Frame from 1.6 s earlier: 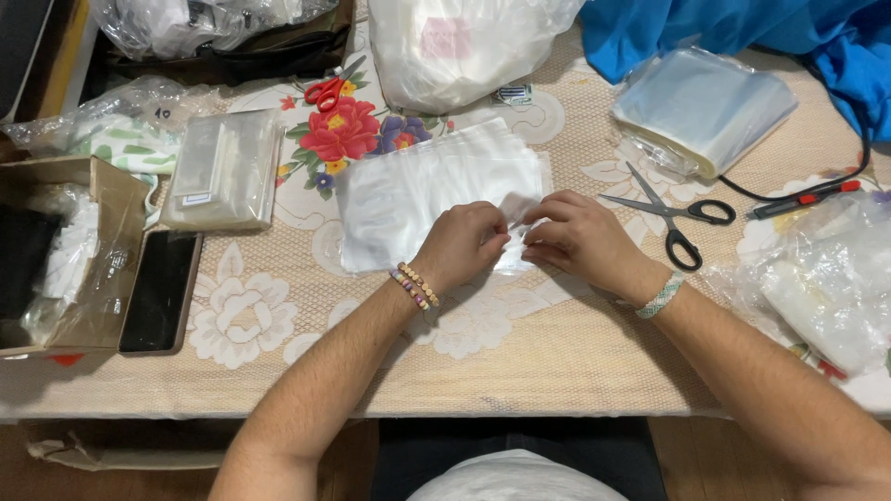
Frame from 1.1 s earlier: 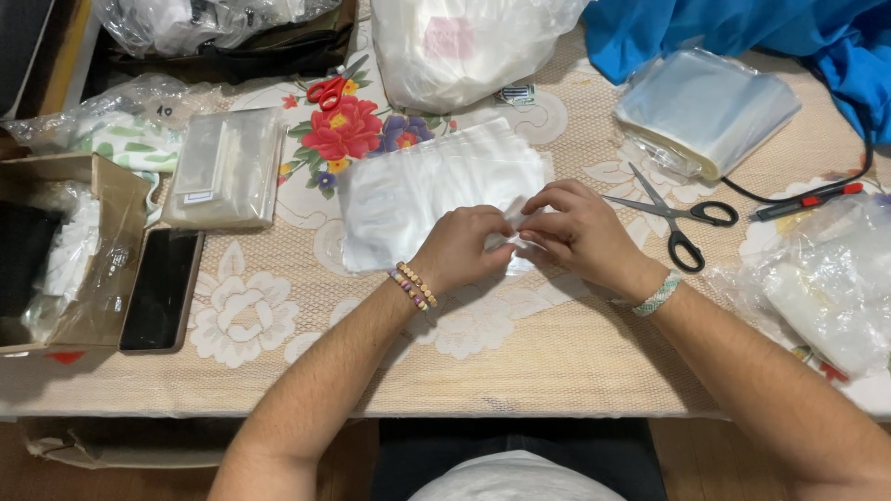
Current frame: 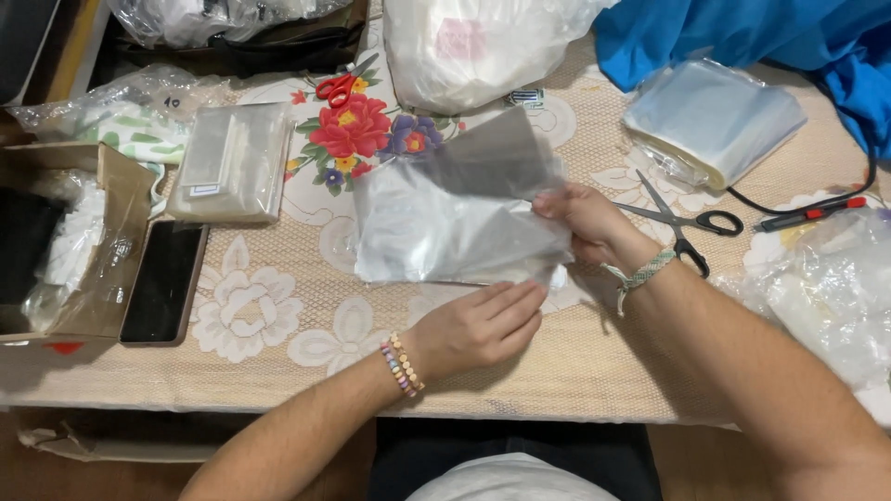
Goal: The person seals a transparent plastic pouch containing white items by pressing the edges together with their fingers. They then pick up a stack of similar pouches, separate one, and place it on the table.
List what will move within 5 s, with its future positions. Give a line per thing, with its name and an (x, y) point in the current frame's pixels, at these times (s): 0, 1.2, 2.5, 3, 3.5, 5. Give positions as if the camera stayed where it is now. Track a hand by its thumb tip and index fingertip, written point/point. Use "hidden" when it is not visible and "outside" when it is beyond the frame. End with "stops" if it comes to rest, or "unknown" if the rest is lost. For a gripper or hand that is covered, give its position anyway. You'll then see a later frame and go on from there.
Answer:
flat stack of clear plastic pouches: (459, 206) (564, 154) (495, 256) (501, 257) (498, 244) (493, 312)
left hand: (529, 326)/(540, 315) (464, 218)/(445, 182) (424, 291)/(415, 277) (454, 285)/(438, 266) (447, 270)/(443, 251) (421, 310)/(419, 297)
right hand: (534, 205)/(534, 194) (661, 107)/(663, 71) (594, 316)/(590, 280) (574, 302)/(575, 297) (579, 278)/(572, 269) (555, 304)/(553, 305)

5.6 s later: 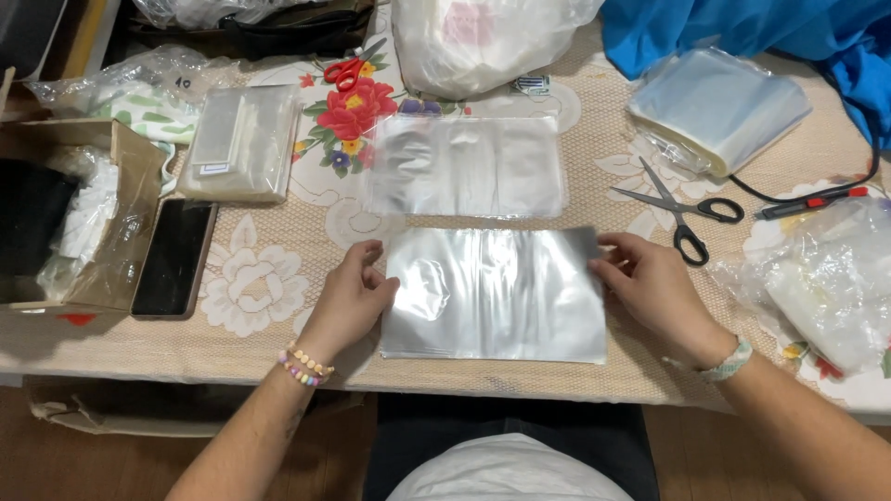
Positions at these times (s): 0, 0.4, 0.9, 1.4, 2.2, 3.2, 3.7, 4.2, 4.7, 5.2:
thick bluish bundle of plastic pouches: (720, 109) (720, 109) (720, 109) (720, 109) (710, 100) (716, 100) (724, 98) (728, 101) (770, 105) (802, 144)
left hand: (396, 283)/(377, 248) (455, 376)/(450, 301) (465, 268)/(462, 206) (526, 217)/(522, 186) (517, 209)/(494, 203) (669, 123)/(667, 116) (684, 106)/(677, 118) (725, 80)/(682, 93) (788, 102)/(792, 85) (843, 209)/(825, 192)
right hand: (591, 269)/(594, 243) (535, 375)/(533, 295) (559, 251)/(549, 210) (538, 196)/(532, 186) (682, 134)/(717, 114) (738, 82)/(784, 59) (736, 82)/(770, 66) (733, 97)/(781, 76) (853, 60)/(845, 99) outside/(876, 151)

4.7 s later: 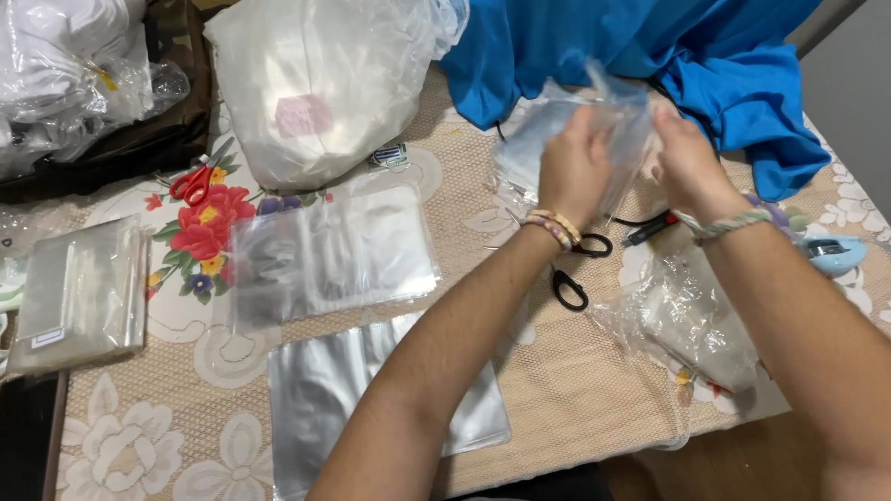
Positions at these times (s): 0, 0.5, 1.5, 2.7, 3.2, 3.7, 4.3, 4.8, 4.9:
thick bluish bundle of plastic pouches: (592, 146) (634, 173) (641, 183) (614, 191) stops
folded stack of clear plastic pouches: hidden hidden hidden (412, 265) (383, 301) (383, 312) (414, 316) (445, 322) (454, 330)
single clear plastic pouch: hidden hidden hidden hidden hidden hidden (344, 337) (377, 388) (376, 399)
left hand: (606, 141)/(607, 123) (680, 235)/(670, 210) (571, 155)/(574, 128) (388, 259)/(386, 252) (341, 317)/(347, 303) (381, 325)/(353, 307) (311, 298)/(316, 307) (321, 367)/(356, 331) (321, 378)/(358, 365)
right hand: (652, 91)/(668, 116) (753, 132)/(703, 162) (726, 142)/(798, 106) (425, 273)/(428, 254) (428, 259)/(421, 280) (370, 333)/(381, 303) (401, 316)/(417, 295) (452, 332)/(445, 309) (460, 340)/(452, 311)

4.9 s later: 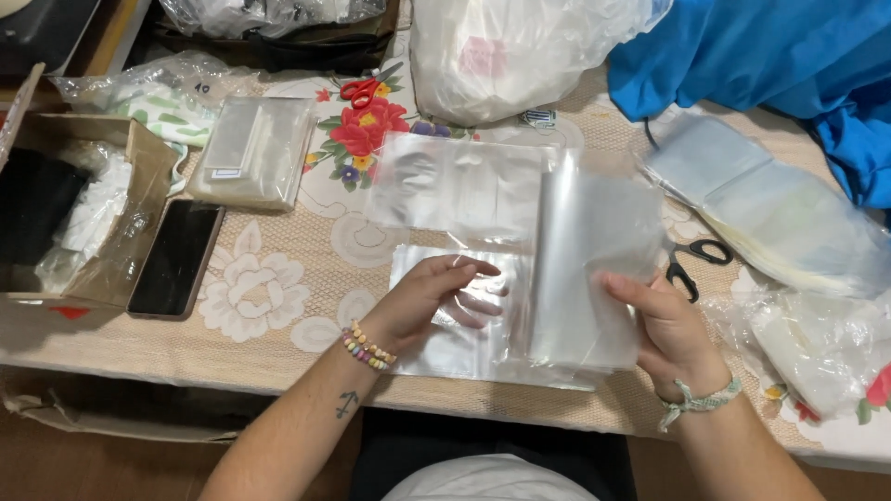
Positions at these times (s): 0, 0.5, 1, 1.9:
folded stack of clear plastic pouches: (596, 270) (577, 322) (585, 326) (570, 254)
single clear plastic pouch: (508, 306) (467, 308) (476, 312) hidden
left hand: (478, 268)/(499, 274) (405, 292)/(394, 261) (389, 310)/(428, 271) (559, 312)/(541, 254)
right hand: (603, 278)/(595, 254) (587, 326)/(578, 304) (596, 335)/(586, 320) (549, 272)/(534, 269)

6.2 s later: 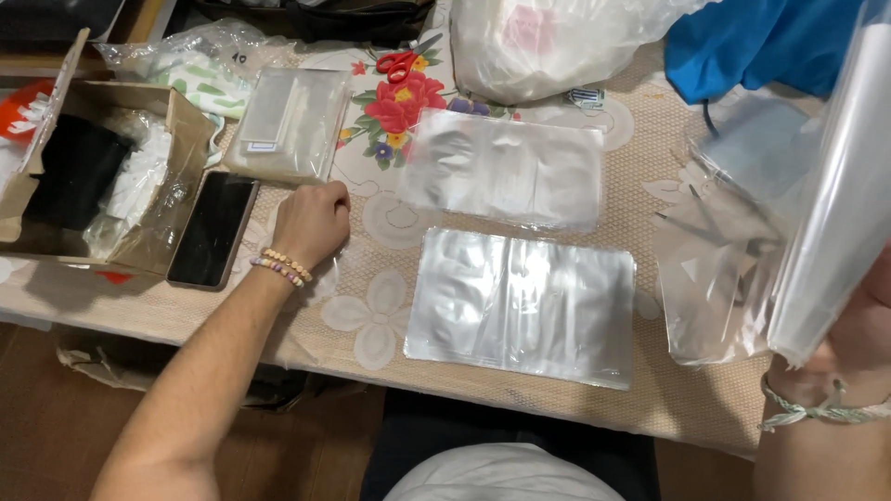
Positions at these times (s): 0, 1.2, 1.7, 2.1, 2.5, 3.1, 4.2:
folded stack of clear plastic pouches: hidden (680, 281) (639, 300) (612, 323) (641, 321) (541, 249) (584, 284)
single clear plastic pouch: hidden (553, 288) (515, 302) (503, 303) (513, 304) (520, 313) hidden
left hand: (338, 208)/(342, 216) (480, 284)/(458, 209) (441, 275)/(447, 256) (445, 287)/(455, 252) (446, 287)/(454, 250) (449, 291)/(456, 249) (474, 248)/(479, 230)

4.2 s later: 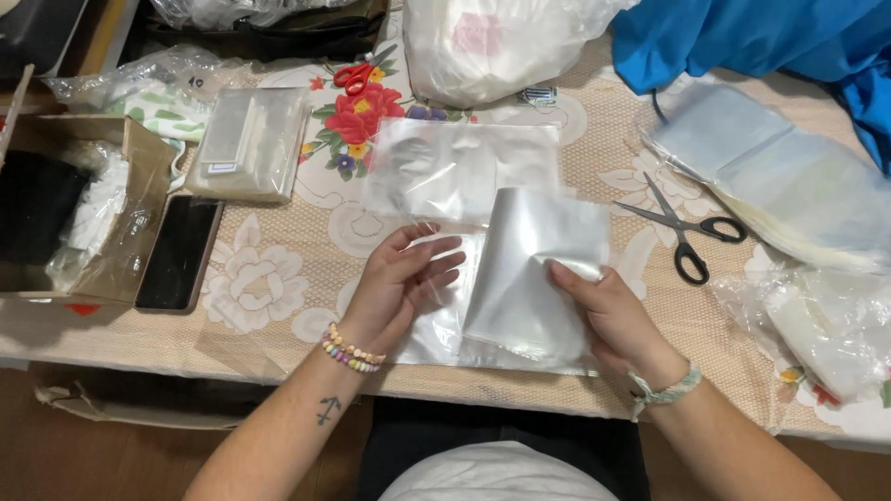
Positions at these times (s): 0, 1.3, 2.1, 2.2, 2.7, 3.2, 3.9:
folded stack of clear plastic pouches: (537, 274) (527, 313) (682, 270) (682, 269) (403, 226) (534, 161) (564, 156)
single clear plastic pouch: (448, 264) (470, 299) (487, 301) stops
left hand: (432, 248)/(437, 230) (460, 316)/(460, 260) (468, 305)/(471, 288) (464, 289)/(474, 272) (394, 230)/(384, 201) (422, 272)/(425, 256) (467, 329)/(460, 267)
right hand: (543, 260)/(536, 263) (529, 303)/(527, 309) (714, 265)/(696, 249) (709, 259)/(693, 240) (399, 219)/(411, 205) (543, 173)/(548, 161) (507, 386)/(498, 307)

